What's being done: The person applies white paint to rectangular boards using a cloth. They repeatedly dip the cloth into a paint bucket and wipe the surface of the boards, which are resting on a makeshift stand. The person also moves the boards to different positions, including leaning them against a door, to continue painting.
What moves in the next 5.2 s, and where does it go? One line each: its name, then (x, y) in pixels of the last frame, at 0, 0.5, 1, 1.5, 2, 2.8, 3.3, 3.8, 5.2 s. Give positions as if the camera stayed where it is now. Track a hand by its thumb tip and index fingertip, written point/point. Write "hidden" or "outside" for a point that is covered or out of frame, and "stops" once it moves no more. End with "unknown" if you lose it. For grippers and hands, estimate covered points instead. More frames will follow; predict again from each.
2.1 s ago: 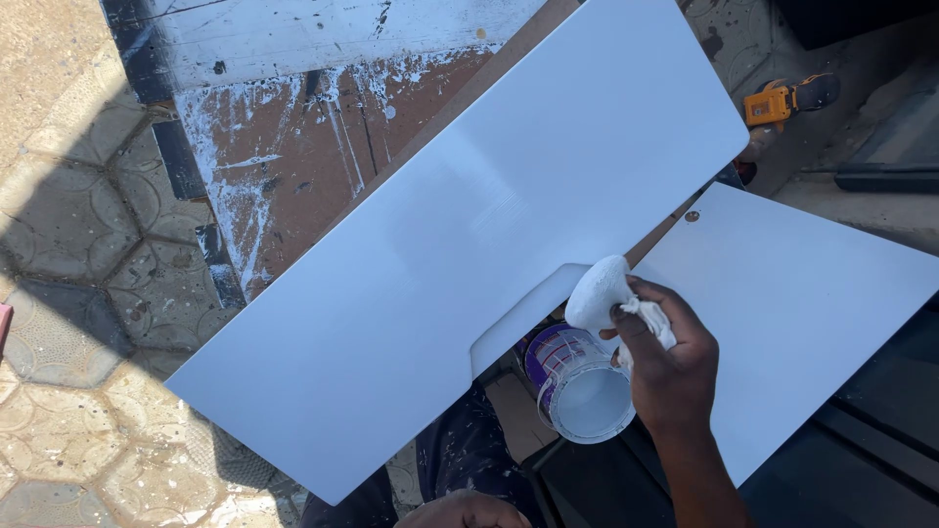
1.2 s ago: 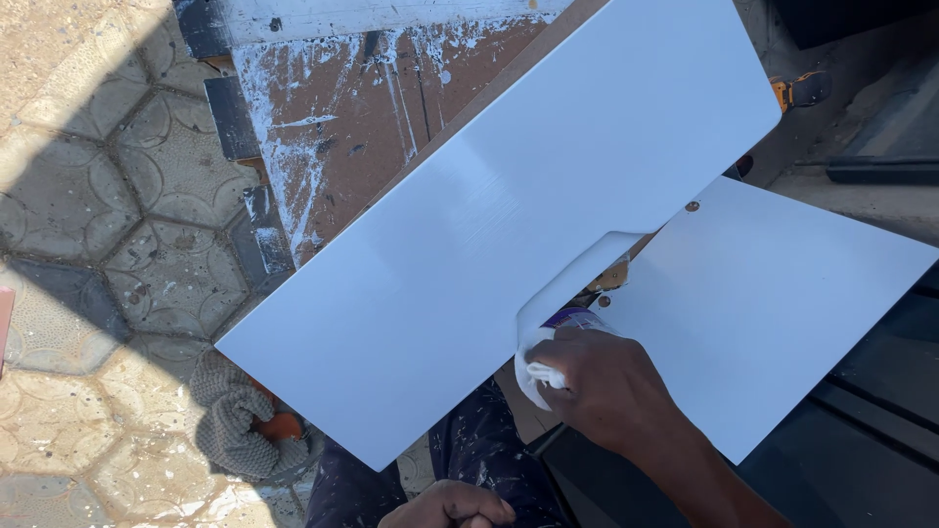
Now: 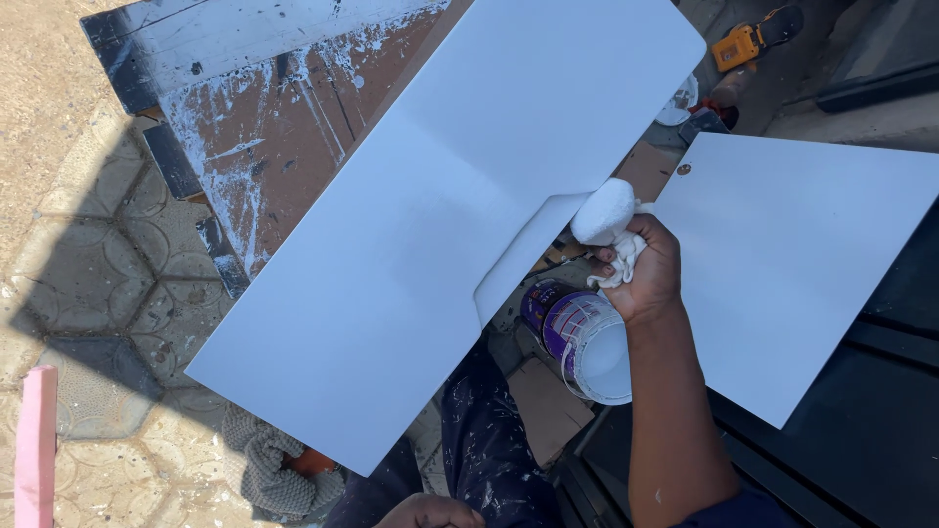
white cloth paint pad: (609, 227) (430, 446) (446, 386) outside outside outside (816, 0) (765, 61) (790, 130)
left hand: outside/(480, 512) outside outside outside unknown
right hand: (622, 226)/(617, 220) (451, 435)/(447, 421) (449, 400)/(444, 381) outside outside outside (822, 1)/(827, 15) (771, 55)/(762, 69) (800, 113)/(782, 116)

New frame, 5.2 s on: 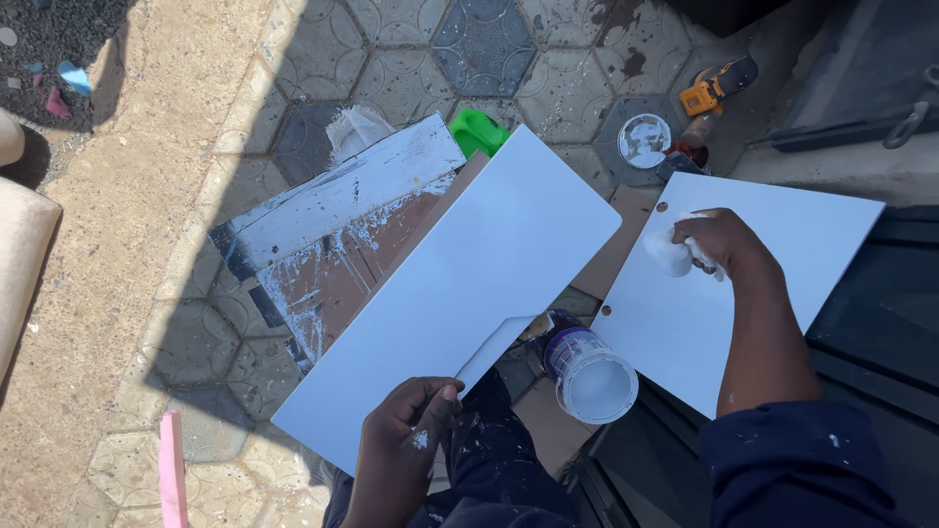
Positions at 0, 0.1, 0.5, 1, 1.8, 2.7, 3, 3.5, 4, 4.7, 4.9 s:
white cloth paint pad: (675, 246) (676, 310) outside outside outside (307, 527) (337, 507) (312, 527) outside outside outside
left hand: (449, 393)/(463, 394) (424, 425)/(439, 422) outside outside (80, 451)/(117, 452) (477, 165)/(482, 162) (508, 236)/(508, 229) (480, 243)/(481, 246) (383, 306)/(383, 311) (395, 285)/(395, 285) (494, 219)/(496, 210)
right hand: (674, 241)/(675, 231) (680, 289)/(677, 292) outside outside outside (322, 521)/(341, 491) (345, 494)/(368, 472) (323, 514)/(339, 491) outside outside outside/(323, 517)

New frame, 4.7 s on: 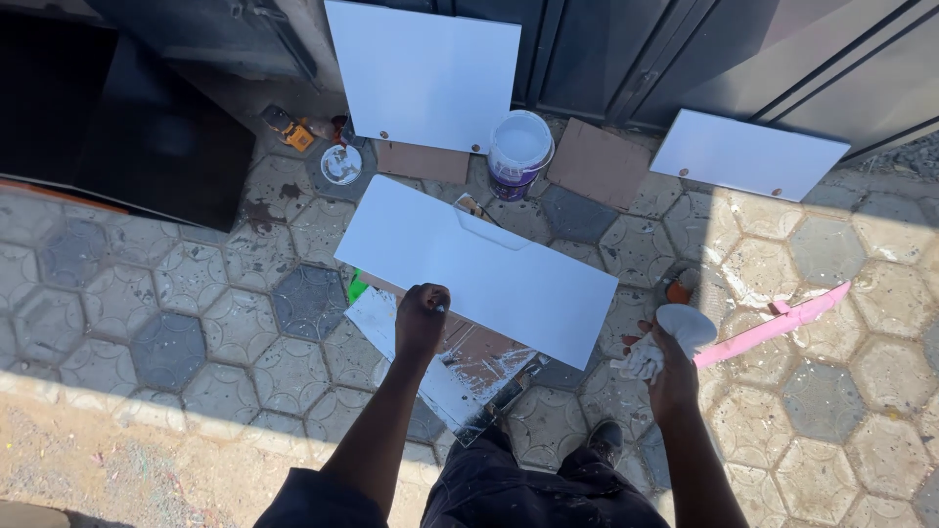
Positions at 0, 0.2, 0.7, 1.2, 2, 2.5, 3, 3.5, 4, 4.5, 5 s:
long white board with handle recess: (477, 270) (477, 270) (470, 260) (470, 260) (520, 268) (712, 234) (773, 152) (721, 115) (641, 141) (621, 137) (597, 134)
white cloth paint pad: (668, 337) (655, 318) (649, 307) (643, 308) (724, 324) (938, 315) outside (869, 164) (744, 172) (718, 163) (703, 153)
left hand: (441, 295)/(445, 296) (397, 251)/(393, 252) (342, 193)/(343, 220) (344, 184)/(342, 219) (360, 186)/(377, 219) (564, 138)/(575, 173) (617, 69)/(625, 99) (591, 60)/(598, 75) (550, 104)/(546, 108) (527, 109)/(532, 110) (510, 117)/(509, 120)
right hand: (651, 328)/(639, 323) (646, 309)/(632, 306) (646, 301)/(626, 305) (639, 301)/(623, 308) (720, 311)/(694, 312) (927, 310)/(896, 304) outside (864, 160)/(856, 153) (740, 166)/(734, 161) (716, 158)/(713, 161) (701, 148)/(699, 150)

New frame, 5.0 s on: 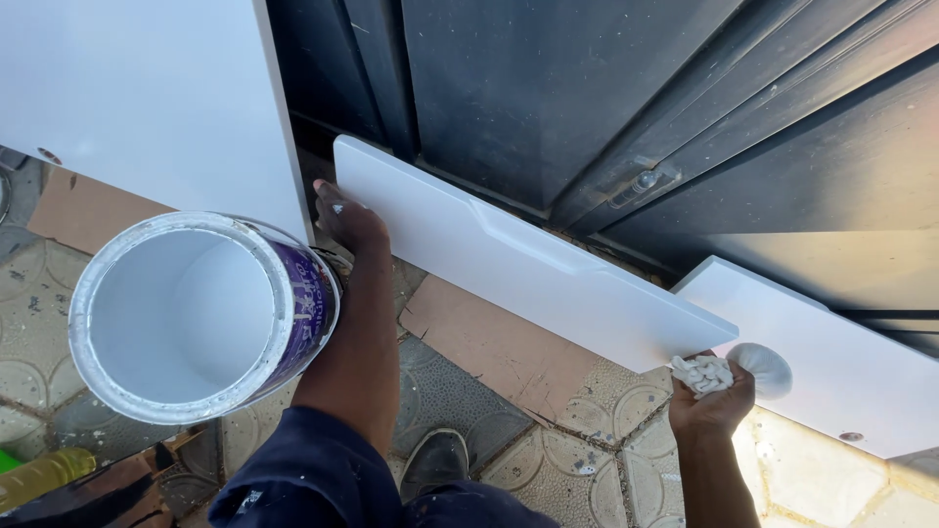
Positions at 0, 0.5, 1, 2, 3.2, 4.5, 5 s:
long white board with handle recess: (516, 261) (513, 250) (515, 240) (524, 234) (506, 222) (468, 254) (468, 254)
white cloth paint pad: (732, 373) (724, 352) (717, 338) (711, 340) (711, 324) (687, 322) (688, 328)
left hand: (318, 189)/(336, 186) (310, 176)/(315, 173) (312, 169)/(327, 173) (319, 158)/(325, 154) (579, 326)/(583, 318) (559, 426)/(561, 421) (523, 347)/(521, 353)
right hand: (732, 365)/(725, 355) (719, 344)/(708, 330) (717, 334)/(696, 314) (711, 332)/(693, 312) (708, 321)/(694, 301) (674, 321)/(667, 308) (663, 339)/(671, 319)

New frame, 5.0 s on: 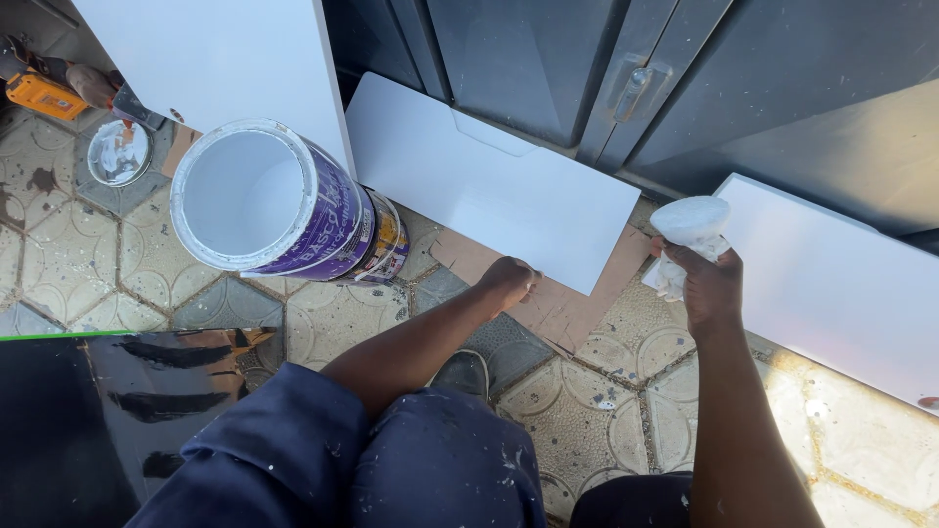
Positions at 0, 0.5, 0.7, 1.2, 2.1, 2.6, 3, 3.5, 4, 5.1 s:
long white board with handle recess: (484, 180) (484, 180) (484, 180) (484, 180) (477, 173) (475, 170) (480, 173) (481, 189) (492, 175) (499, 153)
white cloth paint pad: (688, 235) (664, 225) (673, 221) (693, 233) (651, 214) (657, 204) (660, 203) (666, 215) (694, 207) (717, 198)
left hand: (538, 274)/(538, 282) (522, 267)/(525, 272) (516, 263)/(523, 270) (528, 285)/(531, 289) (482, 243)/(480, 252) (474, 232)/(482, 245) (457, 231)/(470, 245) (433, 227)/(463, 249) (445, 226)/(480, 240) (452, 220)/(496, 228)
right hand: (661, 245)/(672, 228) (636, 232)/(649, 217) (643, 226)/(656, 213) (666, 237)/(675, 229) (639, 180)/(663, 205) (656, 189)/(652, 187) (665, 187)/(653, 183) (671, 208)/(657, 205) (703, 197)/(678, 193) (699, 198)/(702, 188)

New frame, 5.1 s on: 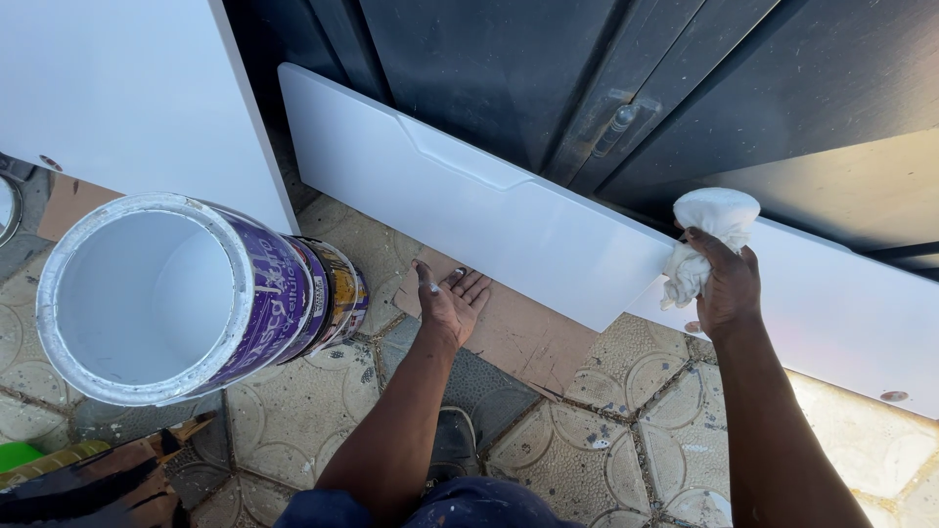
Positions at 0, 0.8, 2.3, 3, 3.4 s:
long white board with handle recess: (469, 199) (497, 203) (498, 214) (491, 203) (477, 196)
white cloth paint pad: (707, 235) (734, 266) (737, 262) (726, 261) (714, 245)
small brown board sheet: (502, 323) (502, 323) (501, 323) (486, 316) (481, 311)
left hand: (416, 266)/(464, 268) (435, 267)/(490, 274) (443, 296)/(429, 330) (414, 286)/(413, 312) (425, 280)/(389, 294)
right hand: (690, 237)/(689, 223) (711, 272)/(712, 260) (718, 262)/(732, 256) (705, 258)/(712, 258) (697, 245)/(718, 250)

